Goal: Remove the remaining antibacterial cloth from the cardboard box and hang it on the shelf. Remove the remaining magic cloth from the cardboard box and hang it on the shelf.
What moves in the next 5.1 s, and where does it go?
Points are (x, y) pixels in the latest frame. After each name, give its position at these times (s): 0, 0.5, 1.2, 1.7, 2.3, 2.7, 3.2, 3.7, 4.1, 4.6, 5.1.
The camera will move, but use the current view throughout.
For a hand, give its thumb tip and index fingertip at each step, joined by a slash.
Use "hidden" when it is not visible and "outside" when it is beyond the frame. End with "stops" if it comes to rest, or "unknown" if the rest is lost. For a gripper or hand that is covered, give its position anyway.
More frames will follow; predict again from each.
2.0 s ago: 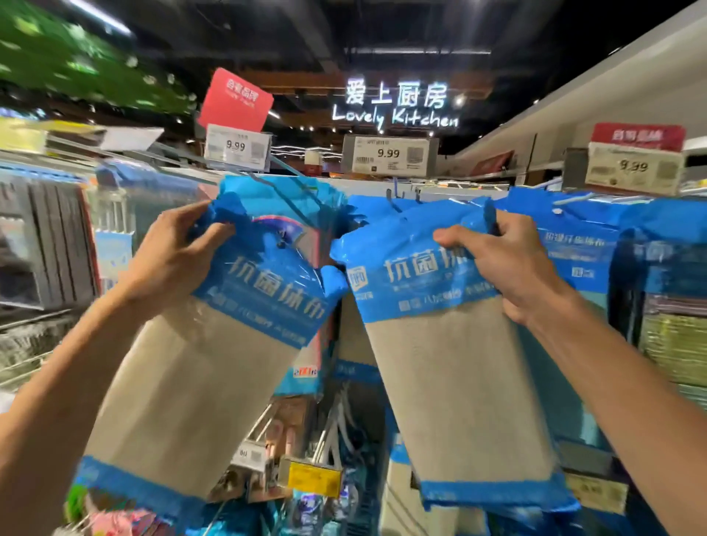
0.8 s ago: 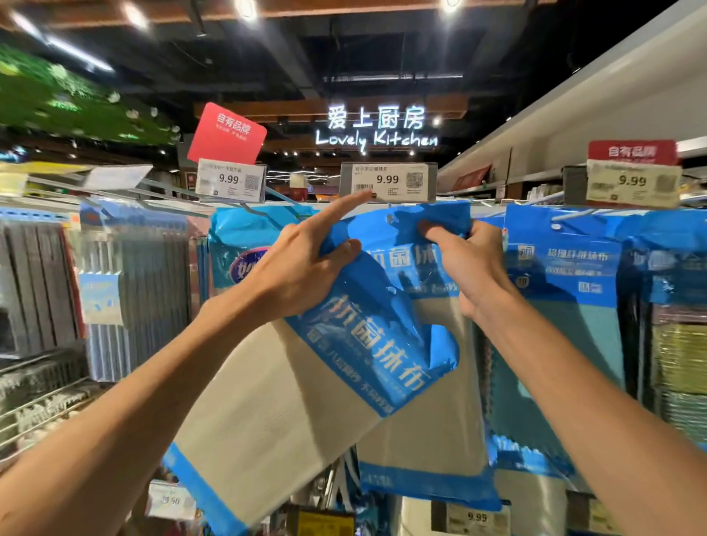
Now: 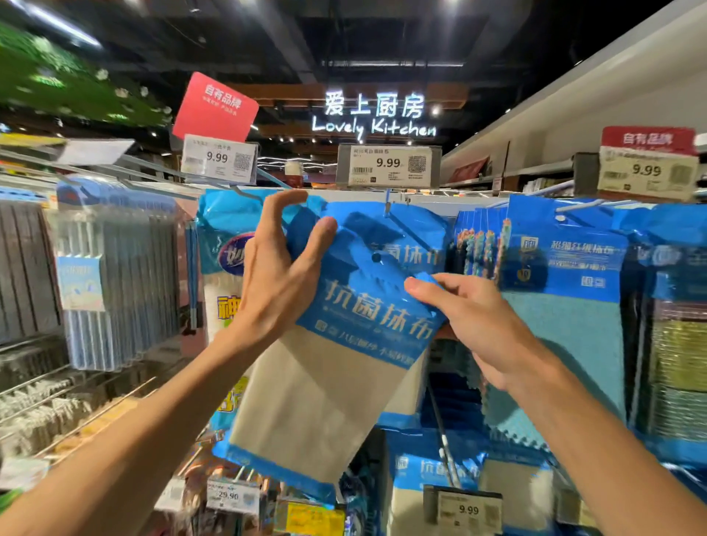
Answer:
blue and white antibacterial cloth pack: (331, 354) (387, 341) (384, 331) (385, 316) (393, 325) stops
left hand: (335, 219)/(312, 201) (356, 203)/(344, 205) (371, 266)/(350, 237) (362, 276)/(355, 264) unknown
right hand: (402, 284)/(399, 297) (425, 202)/(430, 200) (398, 262)/(429, 236) (409, 281)/(437, 238) unknown

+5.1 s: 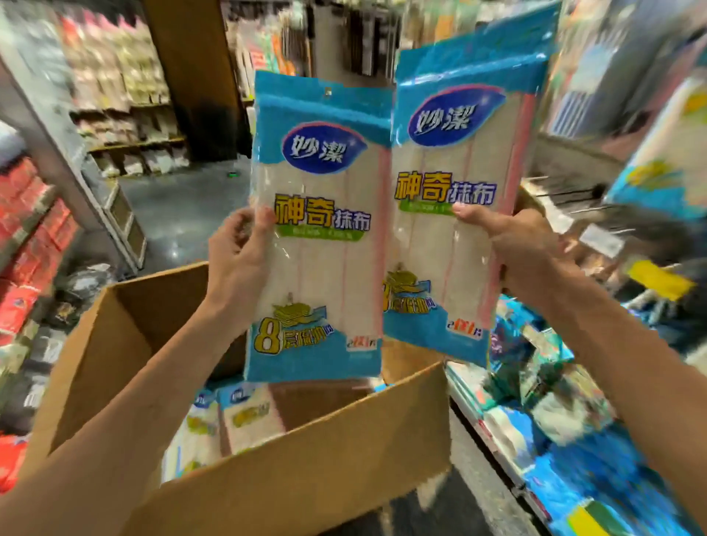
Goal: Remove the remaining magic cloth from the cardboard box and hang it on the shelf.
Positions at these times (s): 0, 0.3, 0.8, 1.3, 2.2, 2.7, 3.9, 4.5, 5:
teal magic cloth pack: (458, 193) outside outside outside outside outside outside outside outside
teal magic cloth pack: (320, 230) (517, 177) (672, 168) (679, 159) (666, 136) (683, 117) (650, 92) (665, 86) (685, 87)
left hand: (269, 208)/(282, 219) (459, 149)/(469, 157) (620, 128)/(623, 118) outside/(700, 57) outside outside outside outside outside
right hand: (453, 208)/(453, 209) (682, 129)/(683, 121) outside outside outside outside outside outside outside

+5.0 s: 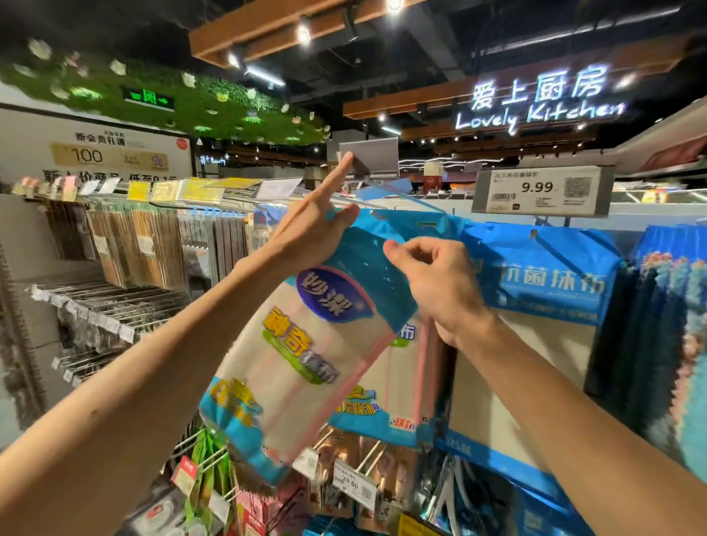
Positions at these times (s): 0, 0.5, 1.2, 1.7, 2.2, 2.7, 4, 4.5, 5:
teal magic cloth pack: (315, 343) (356, 325) (379, 334) (386, 331) stops
left hand: (355, 201)/(349, 144) (344, 191)/(335, 145) (368, 218)/(333, 165) (281, 365)/(264, 371) unknown
right hand: (385, 237)/(389, 266) (383, 197)/(387, 207) (401, 227)/(419, 212) (367, 438)/(387, 434) unknown

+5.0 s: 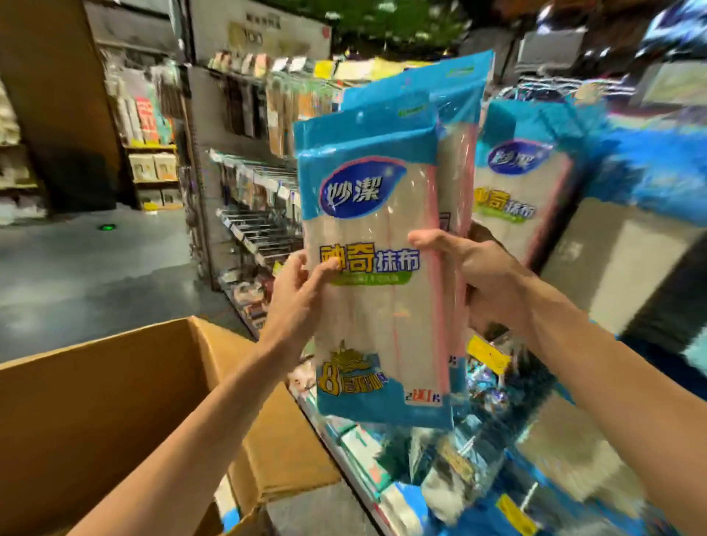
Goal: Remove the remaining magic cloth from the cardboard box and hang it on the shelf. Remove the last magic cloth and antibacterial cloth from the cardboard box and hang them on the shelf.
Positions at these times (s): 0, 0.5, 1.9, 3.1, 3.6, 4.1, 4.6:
teal magic cloth pack: (442, 232) (530, 251) (512, 228) (537, 223) (552, 230) (547, 213) (547, 213)
teal magic cloth pack: (373, 271) (459, 270) (448, 225) (483, 204) (492, 216) (497, 198) (497, 198)
left hand: (332, 261)/(332, 255) (473, 137)/(450, 162) (489, 119)/(478, 143) (509, 86)/(498, 111) (509, 105)/(480, 123) (411, 266)/(395, 272) outside
right hand: (414, 258)/(403, 241) (501, 271)/(492, 259) (547, 106)/(560, 125) (554, 98)/(565, 117) (561, 119)/(595, 113) (465, 309)/(482, 309) outside

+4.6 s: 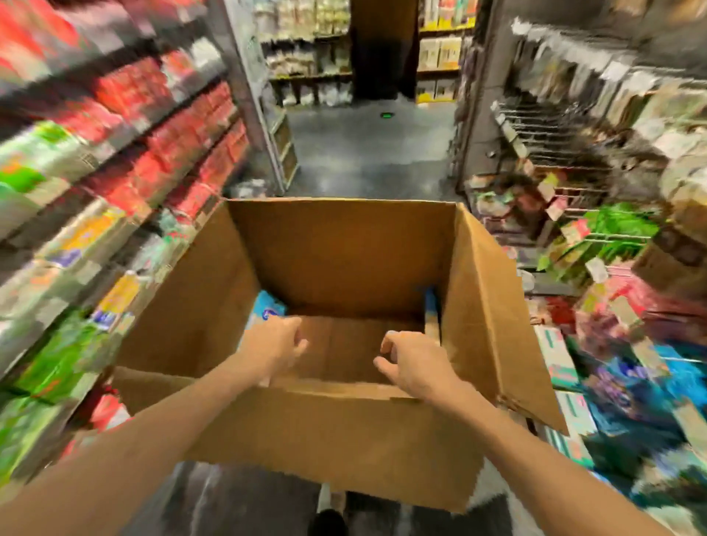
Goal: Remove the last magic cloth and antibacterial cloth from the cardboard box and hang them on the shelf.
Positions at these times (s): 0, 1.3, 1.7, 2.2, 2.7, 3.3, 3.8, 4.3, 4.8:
teal magic cloth pack: (261, 337) (328, 318) (363, 332) (344, 308) (287, 251) (653, 372) outside outside outside
blue and white antibacterial cloth pack: (432, 326) (432, 326) (420, 342) (363, 322) (332, 253) (671, 449) outside outside outside
left hand: (307, 341)/(296, 342) (329, 321)/(326, 329) (363, 334)/(360, 339) (349, 299)/(346, 306) (326, 225)/(327, 222) (690, 468)/outside outside outside outside
right hand: (373, 355)/(383, 353) (388, 331)/(400, 324) (410, 354)/(435, 342) (352, 328)/(366, 328) (295, 258)/(319, 241) outside unknown

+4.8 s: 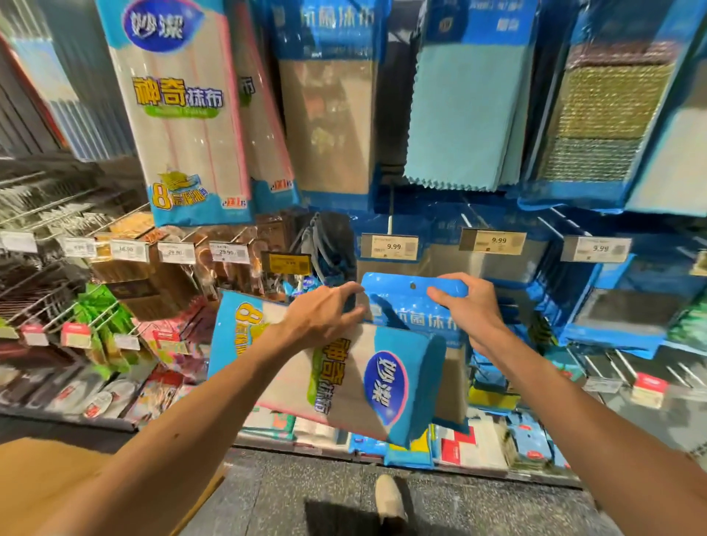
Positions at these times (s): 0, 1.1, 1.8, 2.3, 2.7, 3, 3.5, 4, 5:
teal magic cloth pack: (326, 367) (335, 312) (329, 302) (336, 322) (312, 264) (223, 213) (167, 126) (180, 93) (193, 105)
blue and white antibacterial cloth pack: (422, 343) (394, 287) (388, 273) (375, 281) (375, 281) (375, 281) hidden hidden hidden
grey price tag holder: (390, 248) (393, 224) (391, 226) (390, 229) (378, 226) (361, 221) hidden hidden hidden
left hand: (366, 301)/(362, 282) (362, 261)/(364, 213) (359, 264)/(363, 215) (356, 264)/(358, 220) (307, 159)/(296, 213) (218, 36)/(213, 59) outside outside outside
right hand: (427, 291)/(435, 284) (405, 251)/(413, 250) (404, 236)/(409, 233) (440, 287)/(406, 303) (410, 240)/(411, 226) (275, 137)/(274, 126) outside/(204, 16) outside outside

